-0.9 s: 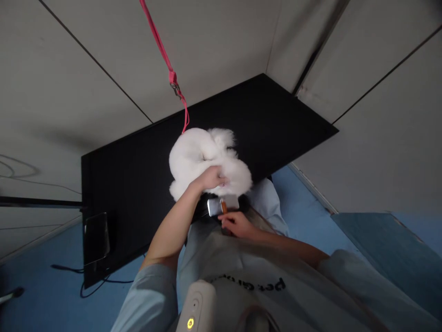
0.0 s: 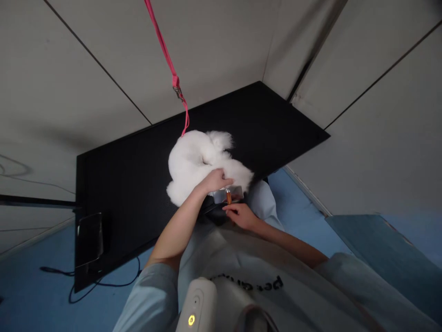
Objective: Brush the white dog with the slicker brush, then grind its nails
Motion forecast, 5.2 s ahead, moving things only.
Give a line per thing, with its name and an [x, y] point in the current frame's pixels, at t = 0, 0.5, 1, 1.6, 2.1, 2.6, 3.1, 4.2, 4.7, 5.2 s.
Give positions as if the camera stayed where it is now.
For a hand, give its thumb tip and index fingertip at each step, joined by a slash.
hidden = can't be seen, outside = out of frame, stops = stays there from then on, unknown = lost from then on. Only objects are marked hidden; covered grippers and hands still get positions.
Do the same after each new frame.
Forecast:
slicker brush with wooden handle: [229, 196] [231, 196] [234, 196] [240, 223] [233, 191] [234, 209] [235, 223] [233, 205] [233, 220] [227, 208]
left hand: [232, 181]/[229, 183] [234, 181]/[235, 179] [229, 176]/[232, 177] [228, 175]/[230, 175] [226, 174]/[228, 173] [233, 181]/[228, 169] [234, 175]/[230, 175] [234, 175]/[225, 181] [228, 177]/[229, 180] [224, 181]/[221, 186]

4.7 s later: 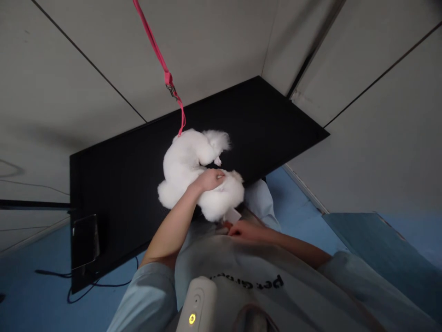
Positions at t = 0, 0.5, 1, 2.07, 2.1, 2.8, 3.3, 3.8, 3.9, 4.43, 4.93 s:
slicker brush with wooden handle: [229, 220] [223, 208] [225, 204] [231, 189] [227, 195] [235, 177] [237, 173] [230, 179] [234, 166] [205, 186] [187, 195]
fluffy white dog: [192, 170] [189, 170] [189, 171] [191, 174] [190, 174] [189, 173] [190, 172] [191, 172] [190, 174] [180, 186] [186, 183]
left hand: [224, 177]/[225, 179] [220, 181]/[217, 186] [218, 182]/[211, 188] [209, 189]/[212, 185] [209, 190]/[211, 186] [210, 193]/[212, 188] [223, 187]/[219, 180] [219, 203]/[224, 192] [213, 209]/[220, 201] [185, 228]/[191, 221] [207, 228]/[209, 215]
right hand: [228, 235]/[226, 240] [227, 226]/[222, 227] [230, 220]/[222, 221] [236, 193]/[238, 192] [234, 190]/[236, 191] [235, 171]/[238, 169] [240, 161]/[242, 160] [232, 163]/[233, 161] [232, 158]/[234, 156] [202, 175]/[205, 174] [176, 182]/[175, 178]

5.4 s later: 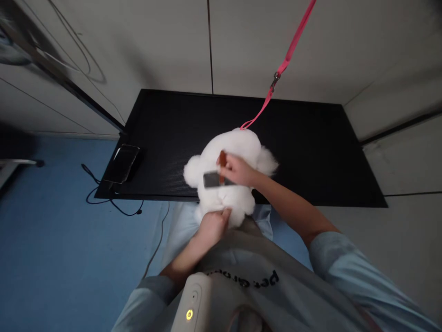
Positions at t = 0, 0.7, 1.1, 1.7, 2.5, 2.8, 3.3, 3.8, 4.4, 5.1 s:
slicker brush with wooden handle: [222, 176] [225, 209] [256, 183] [242, 168] [237, 170] [241, 167] [237, 171] [231, 181] [234, 174] [244, 164]
fluffy white dog: [222, 168] [230, 161] [234, 160] [236, 162] stops
left hand: [223, 219]/[229, 213] [221, 170]/[220, 167] [227, 192]/[212, 174] [226, 194]/[207, 170] stops
right hand: [218, 168]/[218, 163] [228, 197]/[229, 196] [258, 176]/[259, 179] [244, 164]/[247, 163] [241, 163]/[245, 164] [240, 163]/[244, 164] [240, 164]/[243, 161] [239, 165]/[241, 165] [241, 162]/[243, 162] [243, 163]/[245, 163]

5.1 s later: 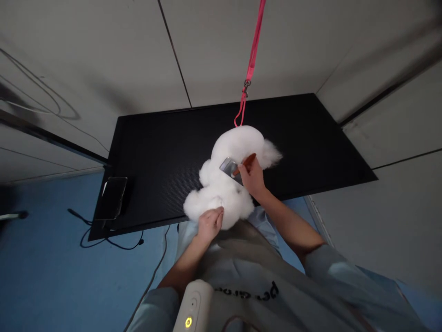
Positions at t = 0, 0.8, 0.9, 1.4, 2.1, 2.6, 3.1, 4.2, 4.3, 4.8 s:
slicker brush with wooden handle: [235, 172] [232, 184] [230, 183] [231, 185] [234, 184] [238, 180] [229, 186] [233, 192] [241, 183] [233, 185]
left hand: [221, 213]/[224, 210] [223, 213]/[224, 211] [223, 213]/[224, 211] [220, 214]/[222, 212] [218, 215]/[221, 213] [220, 215]/[222, 213] [220, 215]/[222, 212] [215, 213]/[218, 212] [214, 213]/[217, 211] [212, 216]/[215, 215]
right hand: [234, 171]/[236, 170] [230, 180]/[232, 179] [230, 180]/[232, 178] [232, 180]/[234, 179] [237, 179]/[238, 176] [236, 180]/[237, 179] [231, 181]/[232, 179] [239, 184]/[240, 182] [240, 182]/[242, 180] [236, 181]/[238, 180]

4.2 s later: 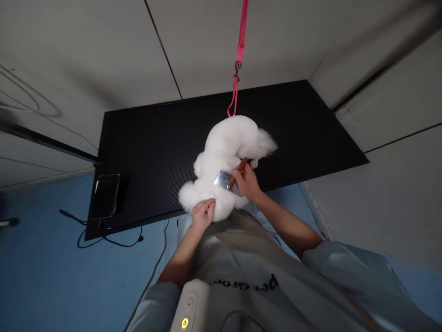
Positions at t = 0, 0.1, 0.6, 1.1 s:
slicker brush with wooden handle: [231, 182] [238, 172] [230, 175] [219, 194]
left hand: [213, 204]/[216, 202] [213, 203]/[216, 202] [211, 206]/[214, 205] [210, 205]/[207, 208]
right hand: [236, 173]/[237, 172] [237, 171]/[239, 170] [233, 171]/[235, 169] [225, 174]/[227, 171]

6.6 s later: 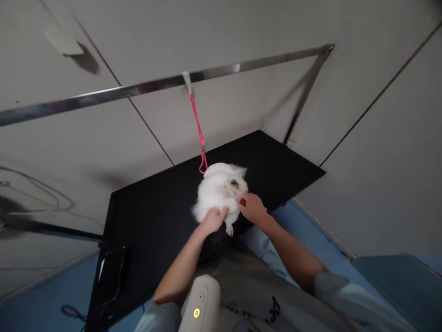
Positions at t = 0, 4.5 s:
slicker brush with wooden handle: [242, 202] [247, 166]
left hand: [228, 209]/[224, 217] [238, 167]/[233, 173]
right hand: [239, 201]/[242, 206] [250, 169]/[254, 166]

